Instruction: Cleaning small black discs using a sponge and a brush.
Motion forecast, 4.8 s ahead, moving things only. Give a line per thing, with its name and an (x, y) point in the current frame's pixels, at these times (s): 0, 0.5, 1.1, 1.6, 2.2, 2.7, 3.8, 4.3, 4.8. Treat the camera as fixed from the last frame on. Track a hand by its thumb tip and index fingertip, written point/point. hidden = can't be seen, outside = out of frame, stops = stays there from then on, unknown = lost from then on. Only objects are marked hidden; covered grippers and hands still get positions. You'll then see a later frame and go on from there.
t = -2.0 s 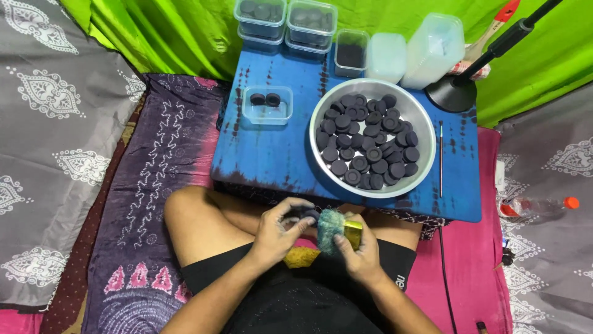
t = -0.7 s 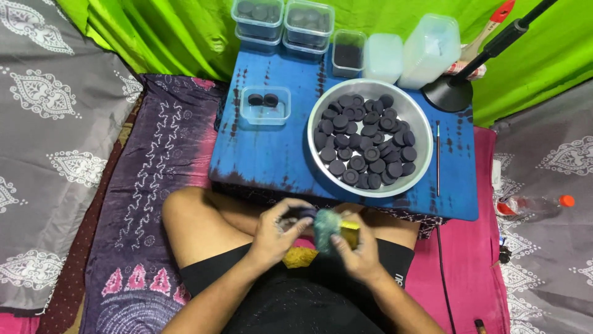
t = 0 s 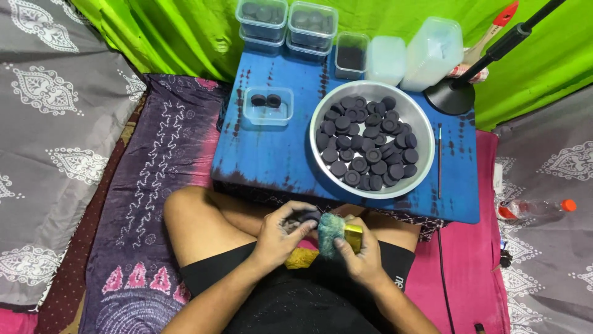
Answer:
gold-handled brush with teal bristles: (338, 236) (353, 225) (347, 219) (333, 219) (327, 216) (334, 209) (314, 226) (333, 223) (324, 241)
small black disc: (309, 217) (316, 229) (314, 221) (313, 229) (313, 229) (291, 205) (288, 212) (301, 229) (299, 221)
left hand: (315, 223)/(315, 209) (323, 235)/(319, 225) (319, 230)/(318, 212) (318, 239)/(316, 219) (315, 242)/(313, 219) (294, 213)/(293, 194) (291, 219)/(295, 202) (308, 240)/(310, 221) (305, 234)/(308, 213)
right hand: (337, 239)/(339, 234) (352, 228)/(355, 221) (343, 224)/(350, 213) (321, 236)/(331, 210) (319, 226)/(327, 213) (330, 213)/(338, 201) (311, 236)/(317, 229) (332, 230)/(338, 215) (323, 249)/(328, 240)

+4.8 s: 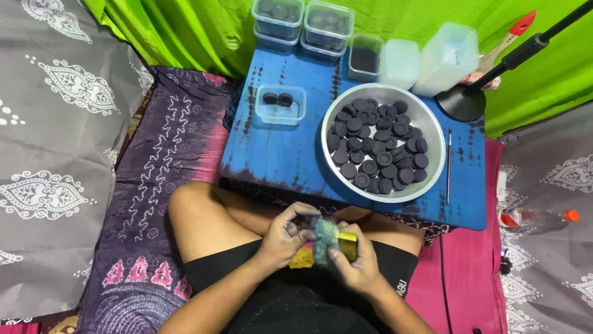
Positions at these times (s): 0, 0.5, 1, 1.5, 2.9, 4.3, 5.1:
gold-handled brush with teal bristles: (333, 242) (355, 229) (329, 241) (360, 225) (298, 147) (292, 150) (292, 151)
small black disc: (309, 222) (321, 235) (308, 220) (321, 226) (270, 151) (263, 149) (264, 151)
left hand: (315, 235)/(318, 214) (330, 248)/(327, 228) (318, 230)/(321, 213) (316, 225)/(327, 216) (280, 156)/(280, 141) (273, 153)/(274, 144) (272, 154)/(271, 142)
right hand: (332, 250)/(336, 241) (352, 235)/(360, 223) (327, 253)/(335, 241) (356, 233)/(364, 224) (295, 149)/(300, 143) (289, 154)/(295, 143) (289, 152)/(301, 137)

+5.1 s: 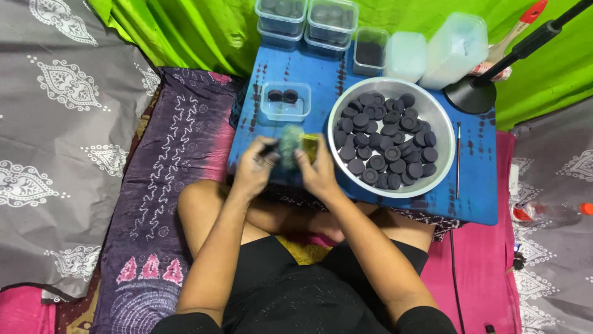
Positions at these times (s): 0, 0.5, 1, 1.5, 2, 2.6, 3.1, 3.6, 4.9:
gold-handled brush with teal bristles: (298, 148) (288, 157) (300, 149) (285, 158) (302, 147) (299, 151) (302, 150) (286, 161) (292, 155)
left hand: (279, 151)/(277, 139) (271, 142)/(275, 130) (283, 157)/(282, 149) (268, 142)/(273, 133) (283, 156)/(280, 142) (282, 152)/(281, 140) (285, 161)/(283, 150) (270, 143)/(271, 131) (275, 149)/(272, 136)
right hand: (295, 149)/(308, 133) (287, 162)/(292, 152) (298, 153)/(306, 144) (283, 165)/(289, 152) (297, 149)/(307, 138) (297, 154)/(303, 144) (298, 149)/(305, 138) (285, 165)/(292, 156) (289, 158)/(295, 149)

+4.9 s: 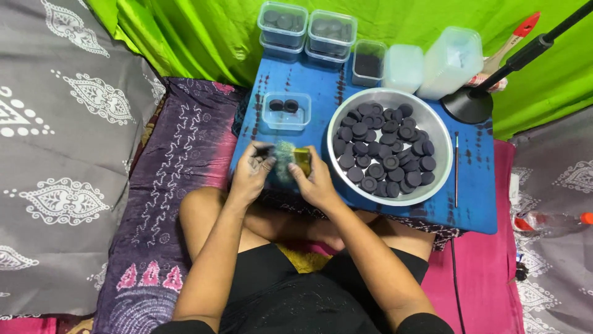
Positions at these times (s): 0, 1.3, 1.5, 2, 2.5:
gold-handled brush with teal bristles: (292, 161) (304, 157) (288, 166) (306, 155) (299, 158)
small black disc: (263, 152) (274, 162) (262, 148) (275, 163) (270, 159)
left hand: (275, 156)/(272, 143) (283, 165)/(279, 152) (271, 149)/(271, 138) (288, 170)/(283, 156) (282, 164)/(279, 153)
right hand: (289, 165)/(295, 155) (298, 159)/(303, 151) (288, 170)/(294, 162) (303, 157)/(312, 147) (296, 160)/(303, 153)

